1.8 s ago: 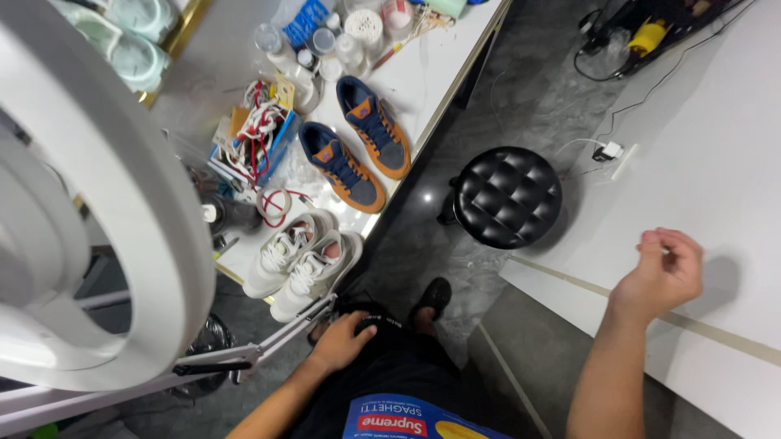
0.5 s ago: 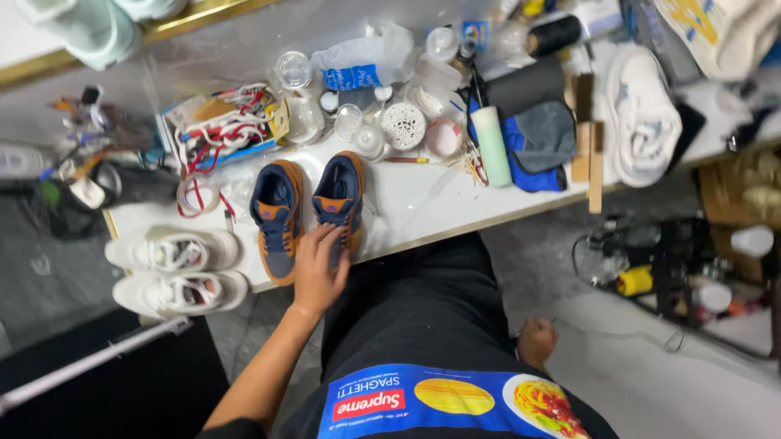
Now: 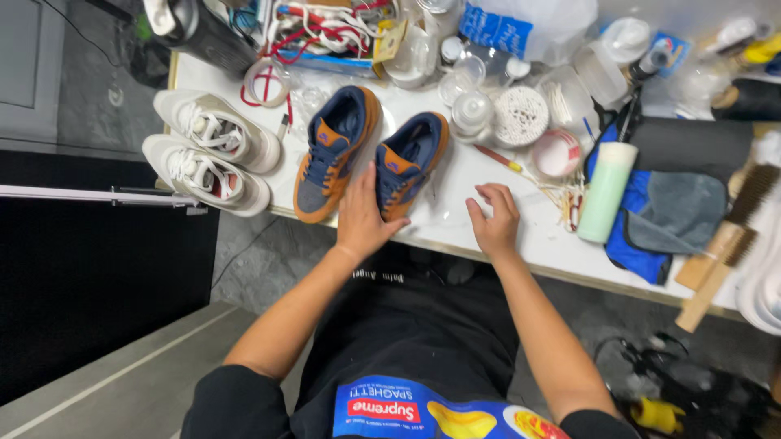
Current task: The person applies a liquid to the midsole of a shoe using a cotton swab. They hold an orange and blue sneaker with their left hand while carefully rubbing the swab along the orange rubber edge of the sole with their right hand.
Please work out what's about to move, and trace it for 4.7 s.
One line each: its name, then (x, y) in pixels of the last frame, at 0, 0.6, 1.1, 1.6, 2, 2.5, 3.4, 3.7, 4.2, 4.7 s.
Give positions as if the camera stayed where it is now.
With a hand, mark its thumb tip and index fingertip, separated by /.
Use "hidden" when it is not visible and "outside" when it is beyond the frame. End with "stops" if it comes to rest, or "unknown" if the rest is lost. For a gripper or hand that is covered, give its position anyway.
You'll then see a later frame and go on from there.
orange and blue sneaker: (409, 165) (393, 188) (387, 181) (386, 186) (384, 193) stops
left hand: (406, 226)/(369, 164) (390, 235)/(358, 187) (390, 236)/(345, 182) (385, 237)/(356, 193) (383, 248)/(353, 201) (449, 234)/(452, 228) (378, 215)/(367, 201) (406, 204)/(402, 179) (403, 193)/(392, 182) (410, 196)/(399, 169)
right hand: (471, 205)/(480, 192) (464, 204)/(468, 200) (475, 200)/(480, 195) (514, 188)/(513, 179) (504, 189)/(502, 180) (455, 246)/(457, 233) (527, 211)/(530, 213) (529, 211)/(533, 209) (567, 227)/(574, 217) (534, 219)/(530, 207)

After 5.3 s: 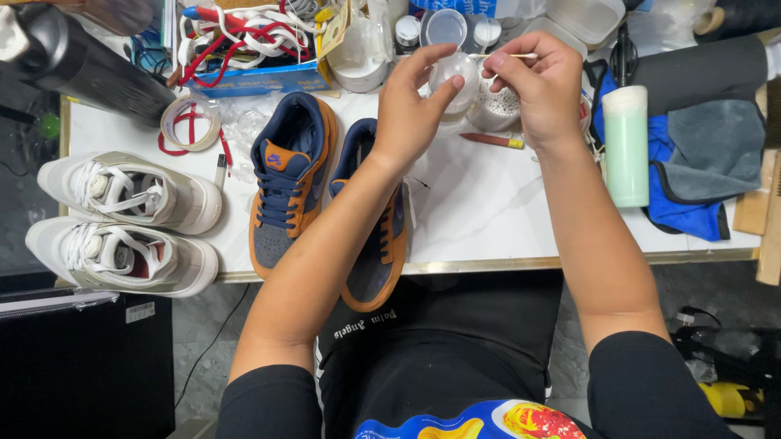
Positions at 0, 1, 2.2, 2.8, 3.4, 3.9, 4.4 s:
orange and blue sneaker: (372, 217) (372, 217) (372, 217) (372, 217) (363, 231) (394, 243) (388, 249)
wooden cotton swab: (506, 56) (482, 61) (488, 55) (485, 62) (466, 168) (452, 248) (446, 266)
left hand: (459, 79)/(453, 49) (459, 84)/(451, 61) (460, 80)/(453, 54) (445, 105)/(423, 62) (383, 224)/(372, 183) (367, 229)/(360, 206) (329, 224)/(339, 207)
right hand: (497, 55)/(498, 54) (476, 58)/(482, 69) (477, 60)/(482, 61) (475, 69)/(482, 64) (499, 126)/(498, 129) (460, 251)/(457, 249) (444, 269)/(442, 264)

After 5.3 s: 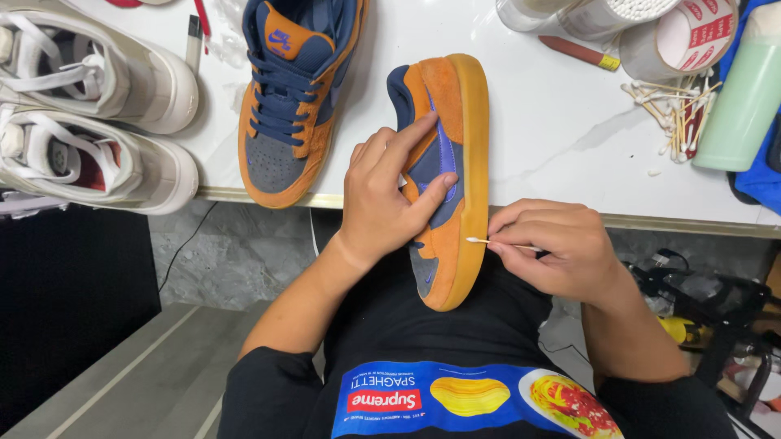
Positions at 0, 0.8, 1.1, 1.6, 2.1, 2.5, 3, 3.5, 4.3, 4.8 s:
orange and blue sneaker: (442, 180) (448, 178) (452, 179) (452, 180) (447, 177) (445, 180) (442, 175) (442, 183) (440, 197) (440, 197)
wooden cotton swab: (503, 245) (492, 245) (499, 232) (502, 234) (495, 244) (496, 250) (493, 262) (502, 253) (497, 237) (504, 219)
left hand: (450, 183)/(431, 118) (461, 179)/(445, 122) (464, 180)/(449, 123) (466, 180)/(453, 124) (457, 180)/(444, 123) (454, 182)/(438, 128) (450, 178)/(434, 123) (450, 174)/(437, 120) (444, 172)/(435, 150) (444, 170)/(435, 150)
right hand: (494, 243)/(497, 239) (498, 247)/(500, 238) (502, 242)/(503, 234) (507, 241)/(504, 232) (500, 242)/(501, 238) (502, 242)/(506, 239) (500, 255)/(503, 249) (500, 250)/(505, 247) (497, 234)/(499, 232) (496, 219)/(494, 217)

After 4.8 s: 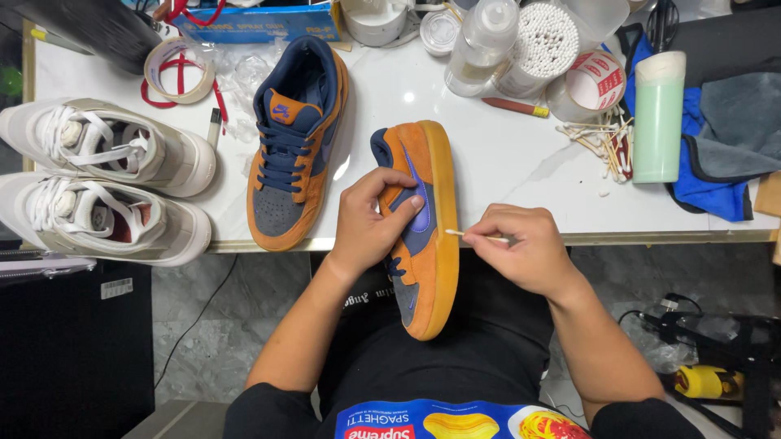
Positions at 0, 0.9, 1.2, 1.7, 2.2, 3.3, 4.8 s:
wooden cotton swab: (476, 235) (474, 236) (475, 230) (471, 243) (474, 232) (467, 198) (480, 196)
right hand: (469, 237)/(467, 235) (468, 239)/(467, 236) (465, 234)/(464, 231) (468, 242)/(465, 236) (470, 228)/(468, 224) (463, 200)/(463, 190) (465, 203)/(464, 200)

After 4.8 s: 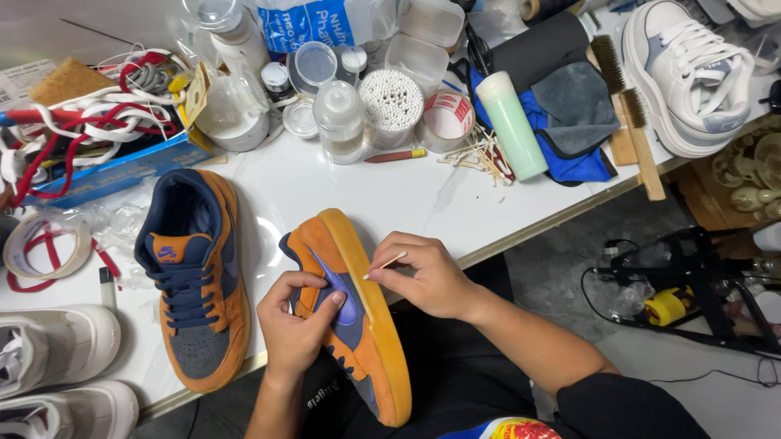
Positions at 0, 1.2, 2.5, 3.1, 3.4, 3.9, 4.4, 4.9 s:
orange and blue sneaker: (351, 315) (342, 300) stops

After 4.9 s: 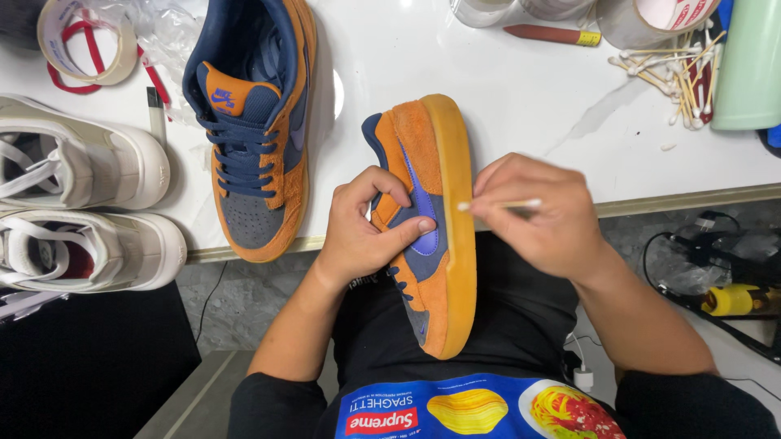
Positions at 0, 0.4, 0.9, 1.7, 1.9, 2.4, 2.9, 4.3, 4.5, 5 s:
orange and blue sneaker: (430, 224) (430, 225) (430, 230) (426, 252) (425, 251) (423, 245) (419, 246) (419, 245) (423, 238) (426, 231)
wooden cotton swab: (499, 205) (504, 191) (499, 197) (486, 216) (487, 207) (490, 195) (488, 196) (486, 187) (485, 189) (486, 175)
left hand: (430, 221)/(405, 204) (429, 221)/(403, 203) (428, 220)/(402, 203) (425, 224)/(399, 207) (426, 221)/(402, 204) (422, 222)/(400, 203) (419, 218)/(396, 197) (415, 229)/(393, 205) (418, 230)/(393, 206) (423, 238)/(396, 213)
right hand: (479, 199)/(476, 196) (484, 197)/(480, 193) (484, 202)/(478, 199) (467, 225)/(468, 219) (466, 209)/(466, 205) (467, 202)/(463, 197) (463, 197)/(467, 196) (469, 195)/(468, 190) (471, 196)/(472, 191) (468, 190)/(469, 186)

